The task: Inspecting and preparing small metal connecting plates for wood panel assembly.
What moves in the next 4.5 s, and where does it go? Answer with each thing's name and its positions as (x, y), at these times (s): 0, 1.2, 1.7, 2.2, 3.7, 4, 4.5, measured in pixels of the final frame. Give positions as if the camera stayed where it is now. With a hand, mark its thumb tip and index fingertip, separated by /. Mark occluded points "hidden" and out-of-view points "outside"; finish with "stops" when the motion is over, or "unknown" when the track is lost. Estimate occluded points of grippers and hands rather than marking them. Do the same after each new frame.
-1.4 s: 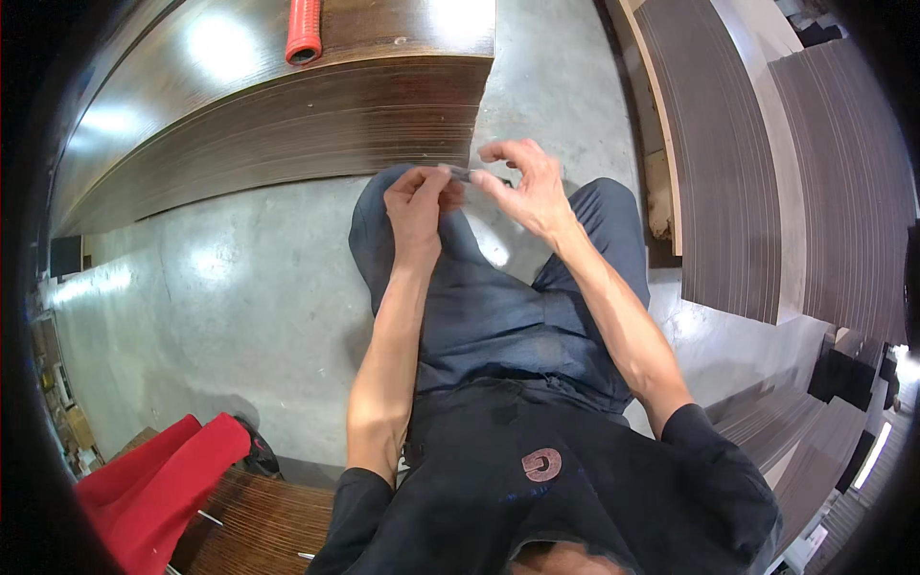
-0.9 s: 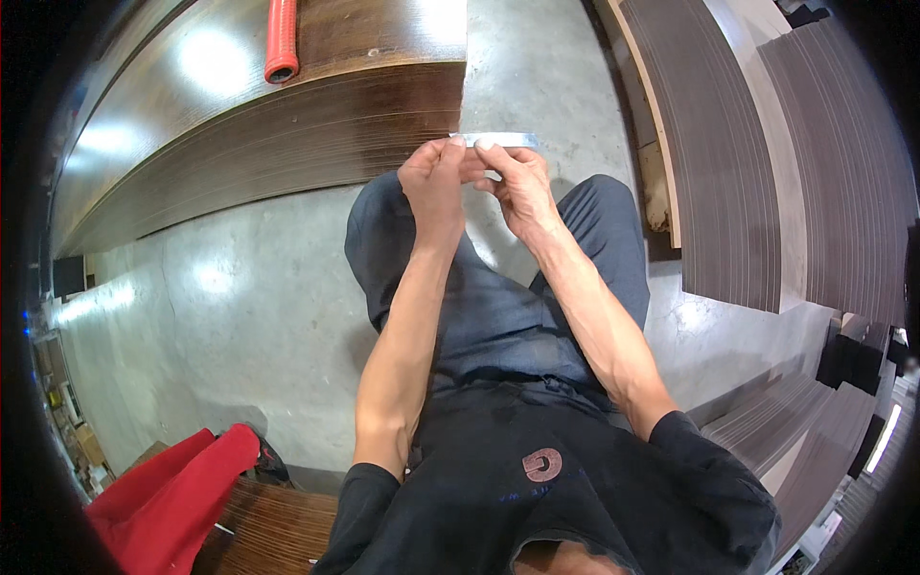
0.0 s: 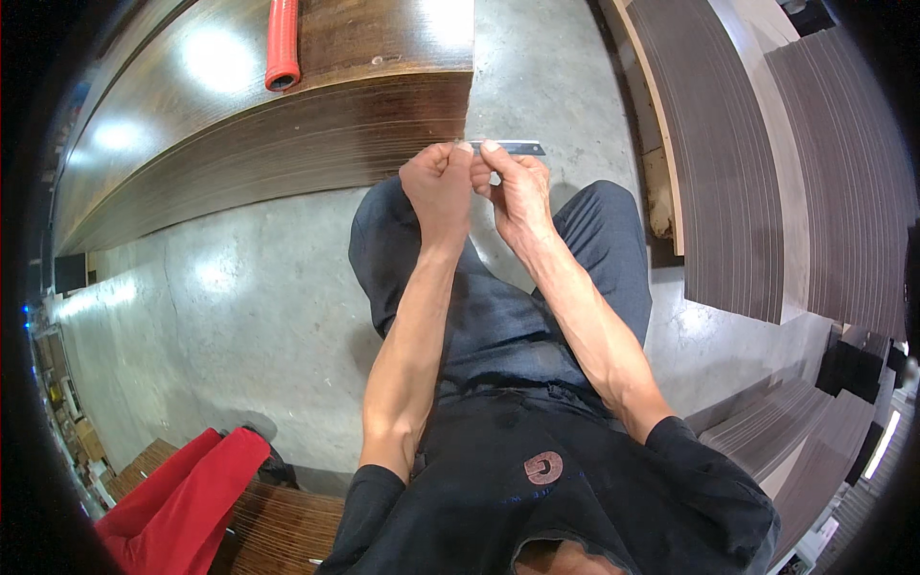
thin metal utility blade: (503, 147) (508, 168) (505, 149) (506, 145) (262, 44) outside outside
left hand: (464, 145)/(475, 152) (470, 163)/(477, 170) (466, 149)/(476, 156) (468, 143)/(477, 150) (199, 80)/(228, 75) outside outside
right hand: (490, 144)/(476, 157) (496, 164)/(475, 176) (492, 146)/(475, 162) (490, 141)/(476, 157) (440, 214)/(465, 194) (480, 170)/(446, 185) (441, 150)/(469, 107)

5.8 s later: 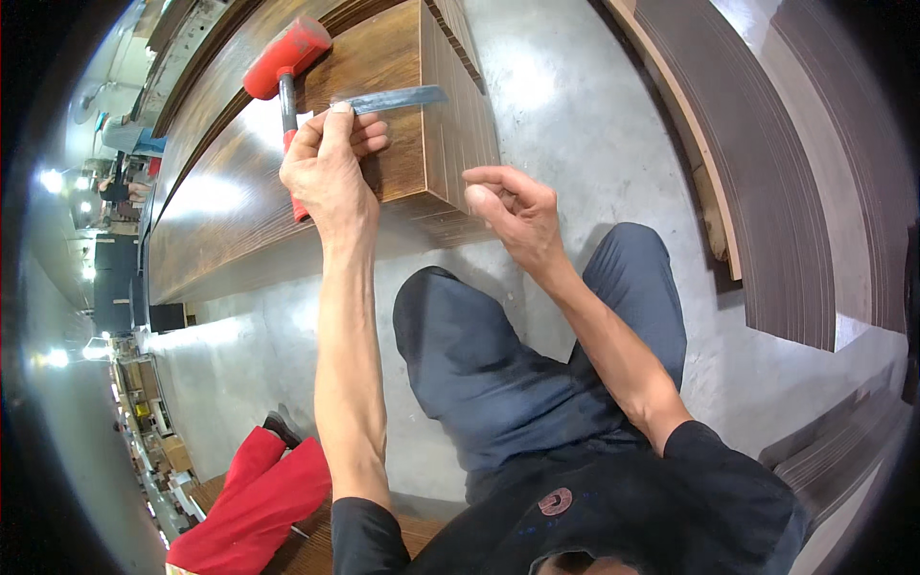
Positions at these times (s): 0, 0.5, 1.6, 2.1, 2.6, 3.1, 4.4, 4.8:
thin metal utility blade: (388, 101) (459, 202) (450, 200) (445, 204) (445, 189) (465, 196) (292, 307) (190, 159)
left hand: (343, 103)/(346, 110) (404, 213)/(417, 221) (436, 235)/(453, 242) (437, 243)/(457, 248) (402, 213)/(421, 228) (424, 217)/(436, 229) (284, 346)/(299, 348) (177, 205)/(190, 199)
right hand: (469, 194)/(462, 177) (472, 174)/(471, 211) (457, 150)/(470, 195) (443, 157)/(468, 199) (464, 164)/(462, 205) (482, 176)/(478, 213) (482, 135)/(481, 117) (336, 248)/(280, 194)

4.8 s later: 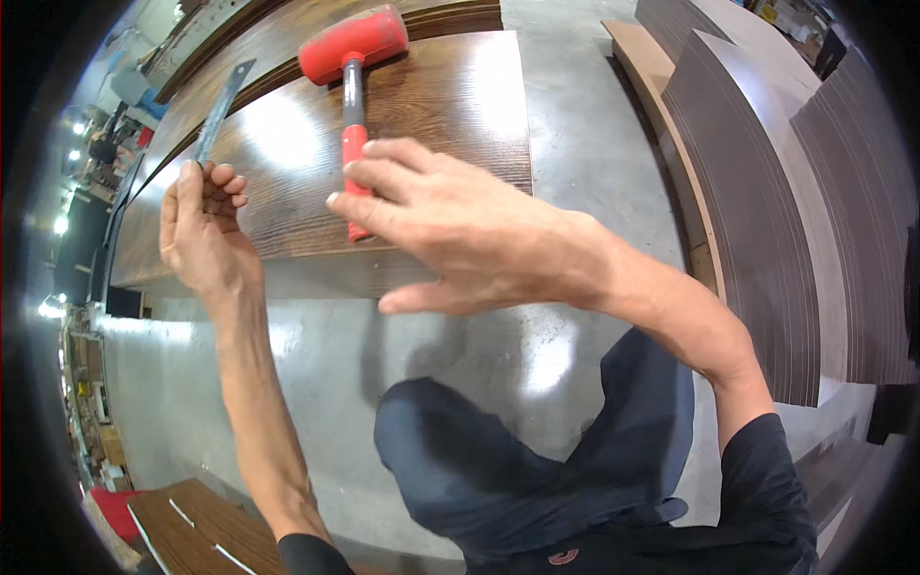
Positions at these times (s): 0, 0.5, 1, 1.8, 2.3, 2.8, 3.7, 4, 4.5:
thin metal utility blade: (220, 115) (214, 189) outside (645, 166) (575, 168) (533, 130) (623, 228) (621, 211) (632, 208)
red rubber mallet: (354, 102) (354, 102) (354, 102) (354, 102) (354, 102) (354, 102) (354, 102) (354, 102) outside
left hand: (185, 171)/(203, 170) (179, 225)/(191, 236) outside (490, 2)/(487, 8) (490, 49)/(481, 65) (484, 41)/(479, 60) (365, 14)/(328, 19) (335, 75)/(296, 77) outside/(398, 11)
right hand: (402, 285)/(348, 199) (410, 247)/(379, 171) (530, 25)/outside (642, 151)/(634, 169) (575, 156)/(572, 168) (540, 124)/(535, 134) (620, 215)/(613, 227) (619, 200)/(609, 211) (631, 199)/(621, 206)

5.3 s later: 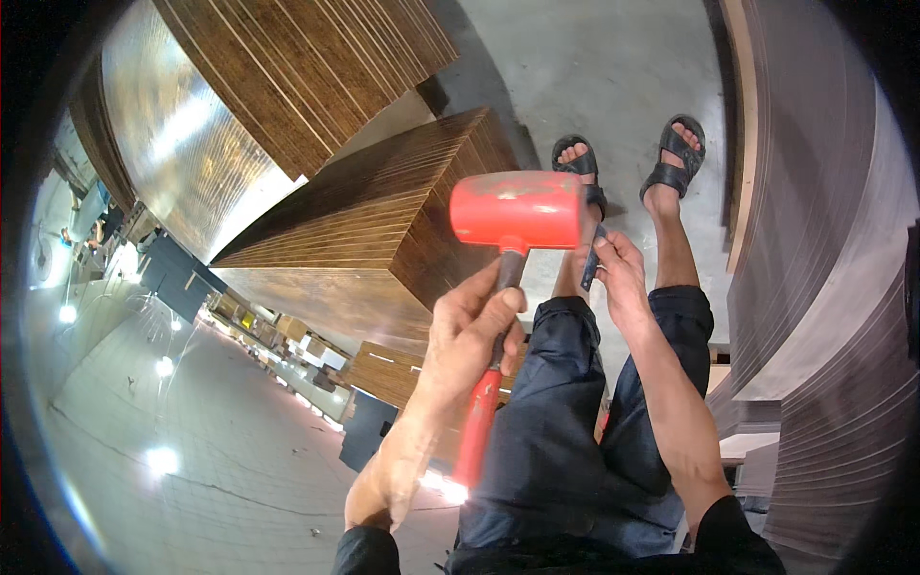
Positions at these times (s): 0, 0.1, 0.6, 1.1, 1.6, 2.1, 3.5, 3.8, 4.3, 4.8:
thin metal utility blade: (594, 259) (590, 260) (589, 258) (596, 234) (450, 192) (437, 194) hidden hidden hidden (648, 292)
red rubber mallet: (503, 299) (502, 296) (496, 291) (511, 401) (523, 462) (552, 402) (550, 363) (548, 360) (553, 379) (430, 410)
left hand: (513, 282)/(523, 281) (508, 276)/(522, 278) (509, 279)/(524, 287) (536, 421)/(542, 388) (520, 445)/(533, 445) (540, 386)/(546, 380) (527, 370)/(540, 360) (527, 365)/(542, 358) (537, 379)/(551, 374) (439, 409)/(423, 397)
right hand: (598, 237)/(590, 239) (598, 235)/(590, 238) (596, 237)/(589, 242) (608, 240)/(600, 239) (440, 199)/(443, 182) (411, 198)/(419, 181) (404, 164)/(394, 159) (391, 159)/(384, 144) (381, 164)/(386, 143) (631, 264)/(634, 264)

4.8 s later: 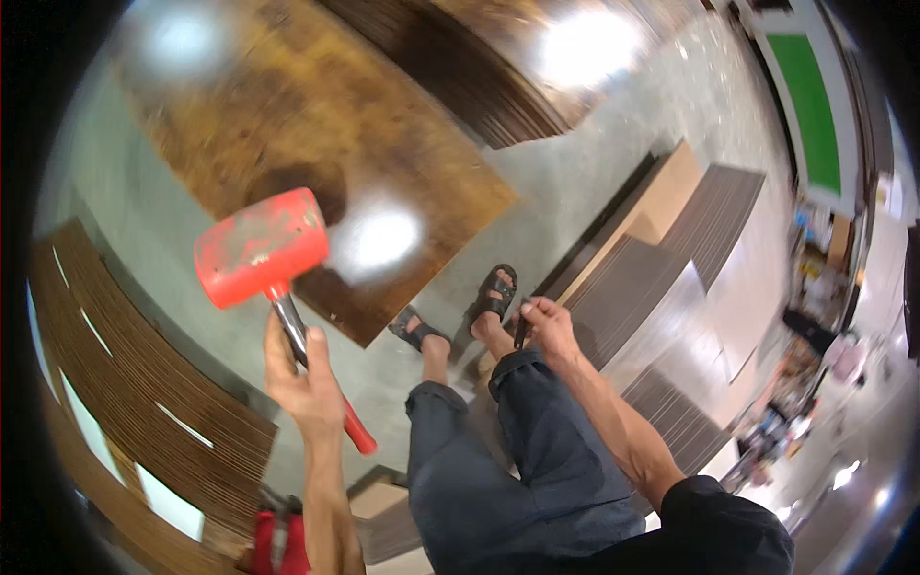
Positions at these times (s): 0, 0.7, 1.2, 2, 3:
thin metal utility blade: (522, 325) (506, 338) (467, 243) hidden hidden
red rubber mallet: (292, 323) (313, 256) stops
left hand: (314, 329)/(278, 304) (469, 158)/(467, 135) (473, 156)/(461, 152) (480, 154)/(454, 146) (485, 166)/(457, 145)
right hand: (525, 304)/(523, 306) (510, 323)/(505, 319) (479, 236)/(473, 231) (459, 188)/(459, 182) (461, 185)/(460, 177)

